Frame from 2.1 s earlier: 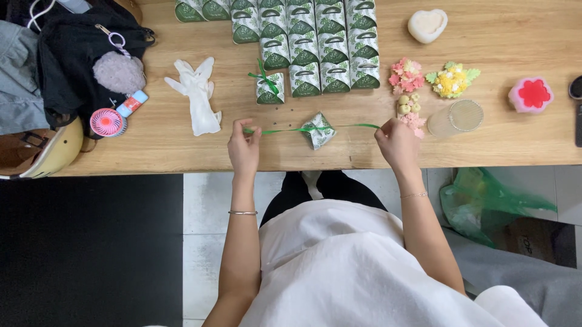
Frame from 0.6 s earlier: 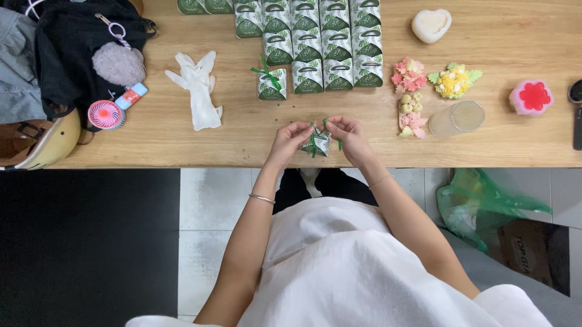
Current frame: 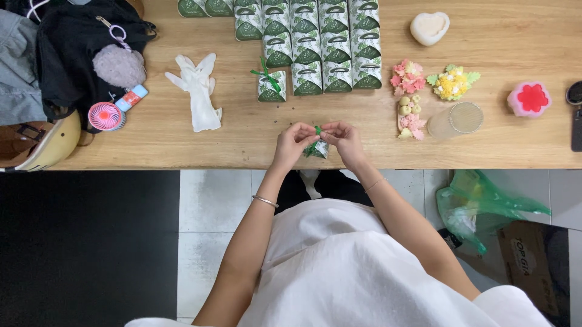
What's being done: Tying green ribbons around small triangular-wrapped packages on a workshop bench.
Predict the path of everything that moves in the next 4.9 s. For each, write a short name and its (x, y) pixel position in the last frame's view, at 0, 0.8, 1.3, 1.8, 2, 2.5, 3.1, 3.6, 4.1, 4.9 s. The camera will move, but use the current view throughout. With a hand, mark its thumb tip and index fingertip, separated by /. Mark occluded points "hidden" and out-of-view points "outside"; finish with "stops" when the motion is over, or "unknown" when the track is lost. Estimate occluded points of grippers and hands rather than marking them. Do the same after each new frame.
green and white gift box: (316, 149) (317, 149) (317, 147) (314, 152) (313, 149) (313, 142) (308, 138) (270, 122) (271, 117) (271, 117)
green satin ribbon: (316, 135) (316, 137) (317, 137) (314, 142) (311, 139) (312, 135) (305, 130) (269, 113) (268, 108) (268, 108)
left hand: (317, 136)/(311, 131) (314, 134)/(313, 131) (312, 137)/(310, 136) (311, 138)/(312, 139) (307, 135)/(308, 133) (296, 134)/(290, 129) (292, 137)/(290, 139) (280, 143)/(251, 126) outside outside
right hand: (323, 135)/(323, 128) (319, 139)/(323, 130) (326, 134)/(328, 127) (317, 143)/(320, 140) (320, 142)/(322, 139) (331, 139)/(333, 137) (323, 139)/(325, 126) (293, 119)/(292, 105) outside outside

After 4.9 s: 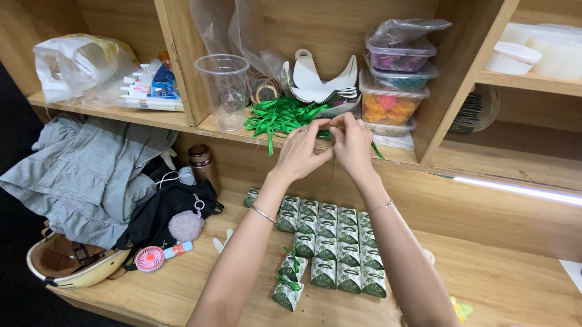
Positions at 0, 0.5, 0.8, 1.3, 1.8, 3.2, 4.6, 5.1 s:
green and white gift box: (324, 273) (324, 273) (324, 273) (324, 273) (324, 273) outside outside outside
green satin ribbon: hidden (424, 157) (398, 248) outside outside outside outside (352, 324)
left hand: (335, 149)/(326, 120) (338, 150)/(319, 116) (375, 226)/(364, 192) (327, 313)/(328, 319) outside (331, 325)/(334, 320) (315, 308)/(311, 306) (320, 290)/(324, 294)
right hand: (334, 128)/(337, 124) (477, 133)/(486, 131) (427, 230)/(436, 227) outside outside outside outside outside/(369, 323)

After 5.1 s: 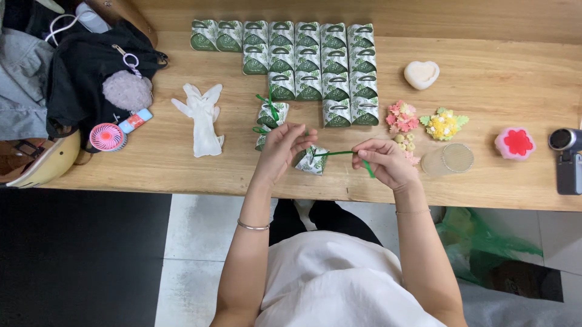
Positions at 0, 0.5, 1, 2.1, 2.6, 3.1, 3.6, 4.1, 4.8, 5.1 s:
green satin ribbon: (337, 153) (324, 139) (322, 137) (312, 149) (309, 146) (310, 160) (310, 155) (309, 158) (309, 158) (311, 153)
left hand: (300, 127)/(305, 130) (309, 137)/(310, 129) (318, 140)/(317, 136) (312, 136)/(302, 142) (284, 134)/(283, 139) (236, 152)/(232, 159) (254, 148)/(235, 137) (301, 161)/(296, 157) (302, 150)/(306, 148) (307, 155)/(308, 150)
right hand: (363, 154)/(355, 149) (342, 131)/(337, 133) (326, 138)/(323, 139) (326, 141)/(328, 132) (341, 149)/(342, 152) (391, 164)/(396, 168) (375, 157)/(390, 138) (320, 162)/(321, 159) (320, 150)/(318, 150) (319, 152)/(316, 146)

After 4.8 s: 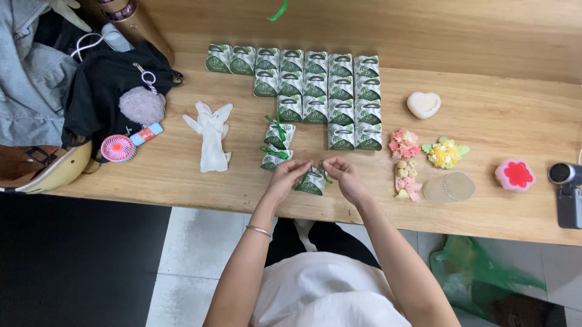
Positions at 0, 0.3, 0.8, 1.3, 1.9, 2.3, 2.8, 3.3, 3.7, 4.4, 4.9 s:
green and white gift box: (312, 182) (314, 185) (316, 189) (317, 188) (319, 185) (320, 183) stops
green satin ribbon: (315, 173) (317, 169) (315, 179) (318, 173) (321, 178) (323, 180) (324, 180) (325, 179) (326, 187) (324, 176) (321, 178)
left hand: (309, 165)/(313, 163) (313, 170)/(314, 166) (317, 174)/(314, 172) (319, 174)/(314, 169) (319, 178)/(314, 176) (317, 181)/(317, 176) (320, 183)/(321, 177) (319, 180)/(317, 174) (320, 182)/(315, 180) (327, 184)/(316, 178) (332, 187)/(321, 185)
right hand: (326, 166)/(323, 166) (325, 168)/(322, 162) (319, 174)/(319, 169) (322, 175)/(318, 169) (322, 172)/(322, 171) (322, 172)/(322, 171) (323, 172)/(323, 170) (326, 168)/(325, 168) (325, 176)/(325, 166) (326, 165)/(324, 153) (315, 160)/(310, 154)

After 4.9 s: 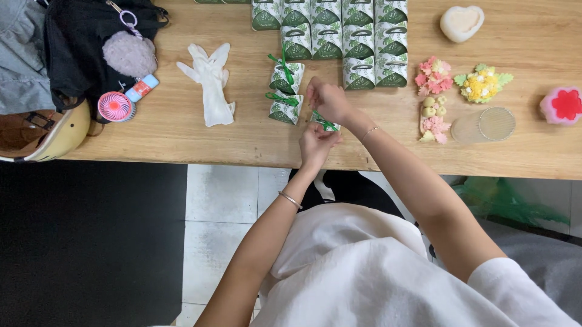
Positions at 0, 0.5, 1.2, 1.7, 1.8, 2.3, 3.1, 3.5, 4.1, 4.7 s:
green and white gift box: (325, 124) (326, 126) (320, 100) (305, 84) (307, 87) (311, 80) stops
green satin ribbon: (326, 124) (320, 120) (320, 100) (307, 87) (306, 88) (311, 78) stops
green satin ribbon: hidden hidden hidden hidden hidden hidden hidden outside hidden (340, 108)
left hand: (338, 132)/(325, 131) (325, 121)/(314, 129) (287, 182)/(286, 183) (278, 186)/(274, 176) (283, 177)/(278, 167) outside outside outside outside (319, 98)/(310, 36)
right hand: (318, 103)/(312, 96) (327, 101)/(331, 91) (328, 93)/(329, 90) (315, 81)/(318, 65) (317, 81)/(319, 63) outside outside outside unknown

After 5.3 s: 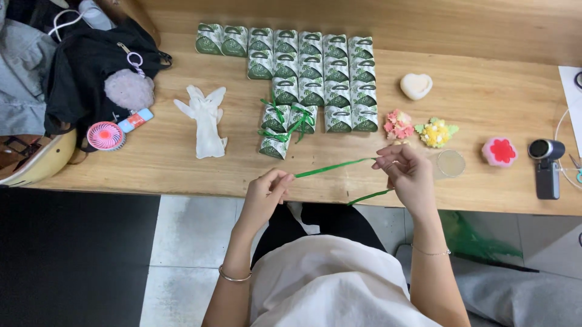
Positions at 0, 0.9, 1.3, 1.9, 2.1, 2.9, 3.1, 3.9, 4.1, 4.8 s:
green and white gift box: (337, 119) (337, 119) (337, 119) (337, 119) (337, 119) (337, 119) (337, 119) (335, 149) (333, 161) (332, 164)
green satin ribbon: (341, 165) (350, 175) (347, 160) (356, 162) (356, 172) (332, 164) (341, 153) (332, 188) (335, 197) (334, 197)
left hand: (291, 178)/(291, 182) (322, 191)/(325, 195) (307, 178)/(307, 173) (315, 169)/(311, 162) (331, 182)/(330, 174) (328, 149)/(329, 141) (312, 140)/(311, 135) (326, 157)/(324, 155) (328, 173)/(326, 168) (323, 170)/(329, 160)
right hand: (380, 161)/(378, 155) (374, 165)/(375, 162) (375, 163)/(375, 159) (382, 165)/(382, 160) (358, 176)/(365, 155) (336, 152)/(334, 153) (336, 124)/(334, 124) (341, 163)/(341, 165) (334, 171)/(333, 171) (330, 175)/(327, 173)

